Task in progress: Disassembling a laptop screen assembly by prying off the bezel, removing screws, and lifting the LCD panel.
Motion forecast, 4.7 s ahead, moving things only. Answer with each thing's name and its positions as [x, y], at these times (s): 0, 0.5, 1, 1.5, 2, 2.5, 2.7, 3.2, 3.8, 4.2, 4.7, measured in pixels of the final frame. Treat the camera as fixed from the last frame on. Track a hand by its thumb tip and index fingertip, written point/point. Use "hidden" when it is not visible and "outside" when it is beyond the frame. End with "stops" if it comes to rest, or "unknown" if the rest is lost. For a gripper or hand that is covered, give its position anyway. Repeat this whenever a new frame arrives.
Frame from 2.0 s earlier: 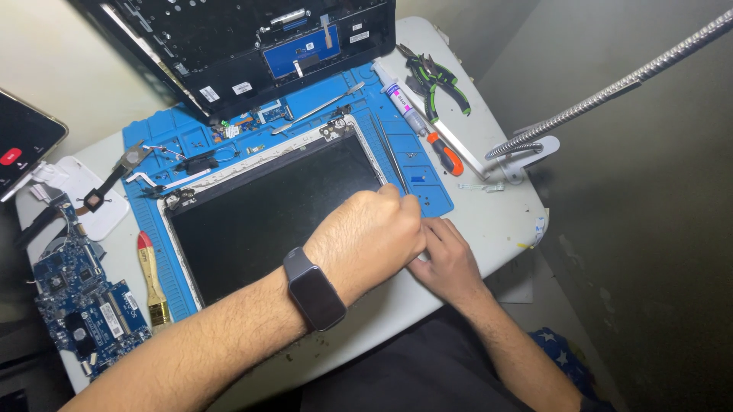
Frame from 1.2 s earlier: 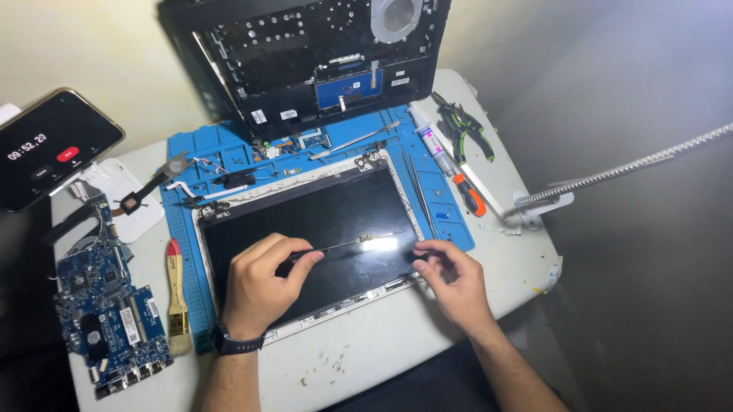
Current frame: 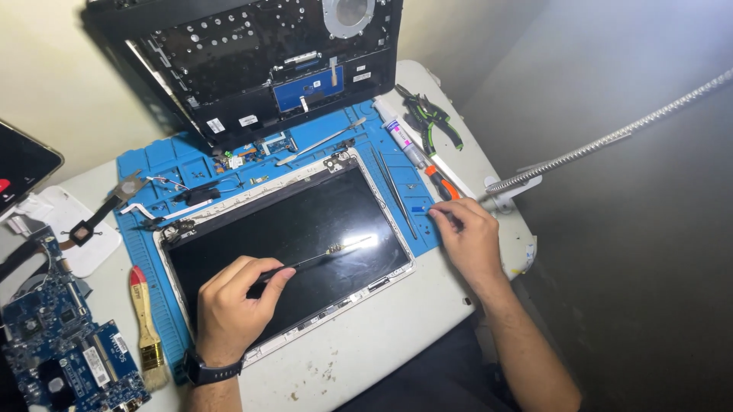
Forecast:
thin precision screwdriver: [300, 263] [308, 267] [301, 264] [108, 268] [111, 247] [114, 241] [115, 240] [132, 233] hidden hidden hidden
left hand: [292, 272]/[281, 272] [300, 275]/[287, 271] [293, 272]/[281, 267] [95, 280]/[92, 278] [106, 245]/[88, 258] [95, 236]/[88, 253] [99, 239]/[89, 253] [87, 225]/[109, 235] [121, 208]/[134, 240] [109, 206]/[125, 233] [124, 200]/[139, 216]
right hand: [433, 212]/[431, 209] [428, 207]/[428, 197] [439, 206]/[432, 194] [377, 280]/[376, 258] [360, 303]/[354, 275] stops

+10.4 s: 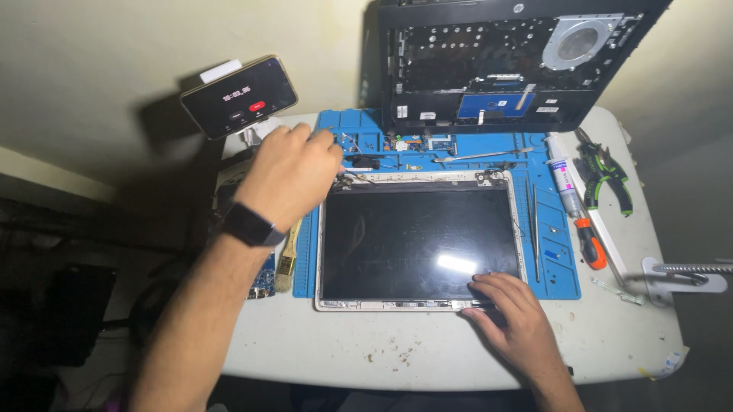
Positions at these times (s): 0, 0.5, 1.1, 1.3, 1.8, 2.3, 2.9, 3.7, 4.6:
thin precision screwdriver: [346, 173] [441, 250] [436, 254] [431, 252] [429, 251] [428, 196] [466, 162] [476, 159] hidden
left hand: [334, 159]/[321, 171] [428, 249]/[424, 251] [422, 254]/[417, 254] [418, 251]/[413, 250] [417, 251]/[412, 248] [418, 199]/[410, 196] [458, 156]/[459, 155] [467, 148]/[471, 151] [513, 147]/[509, 151]
right hand: [463, 314]/[470, 286] [520, 277]/[521, 264] [525, 273]/[522, 269] [581, 262]/[577, 258] [582, 258]/[578, 250] [520, 289]/[531, 275] [503, 289]/[507, 275] stops

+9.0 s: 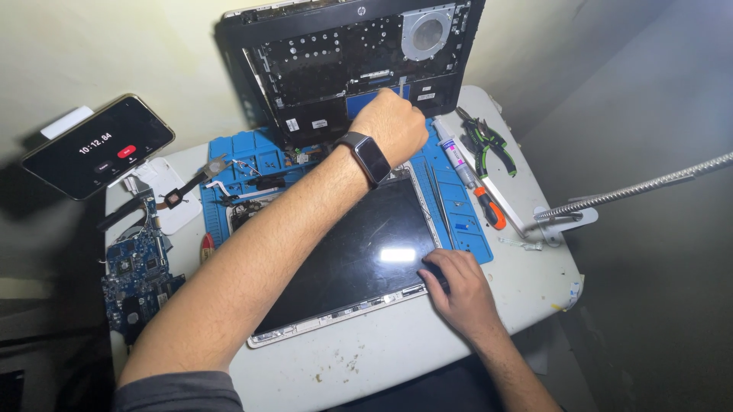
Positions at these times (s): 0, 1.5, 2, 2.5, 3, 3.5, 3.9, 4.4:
thin precision screwdriver: hidden hidden hidden [356, 157] [347, 246] [340, 243] [322, 232] [273, 222]
left hand: [400, 131]/[396, 134] [398, 134]/[394, 136] [398, 135]/[395, 135] [347, 139]/[343, 138] [338, 247]/[331, 250] [327, 246]/[322, 246] [310, 237]/[306, 236] [285, 235]/[266, 231]
right hand: [422, 273]/[424, 259] [423, 273]/[424, 260] [422, 272]/[424, 260] [425, 270]/[427, 255] [416, 252]/[414, 237] [457, 229]/[455, 226] [472, 225]/[472, 215] [419, 271]/[418, 255]

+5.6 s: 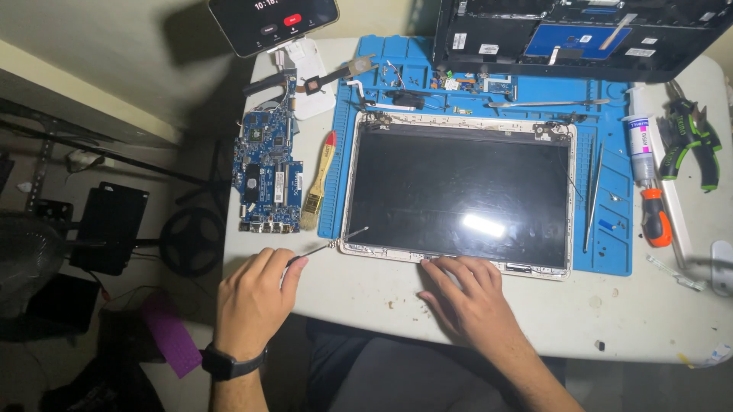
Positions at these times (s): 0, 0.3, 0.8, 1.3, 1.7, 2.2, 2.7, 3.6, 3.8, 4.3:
thin precision screwdriver: [309, 253] [347, 276] [320, 279] [293, 278] [293, 275] [298, 271] [295, 282] [308, 284] [310, 282] [319, 276]
left hand: [303, 260]/[289, 265] [343, 289]/[331, 283] [314, 293]/[303, 288] [286, 291]/[276, 288] [286, 287]/[277, 285] [289, 278]/[277, 294] [292, 292]/[286, 296] [302, 292]/[292, 298] [302, 289]/[291, 296] [314, 284]/[297, 302]

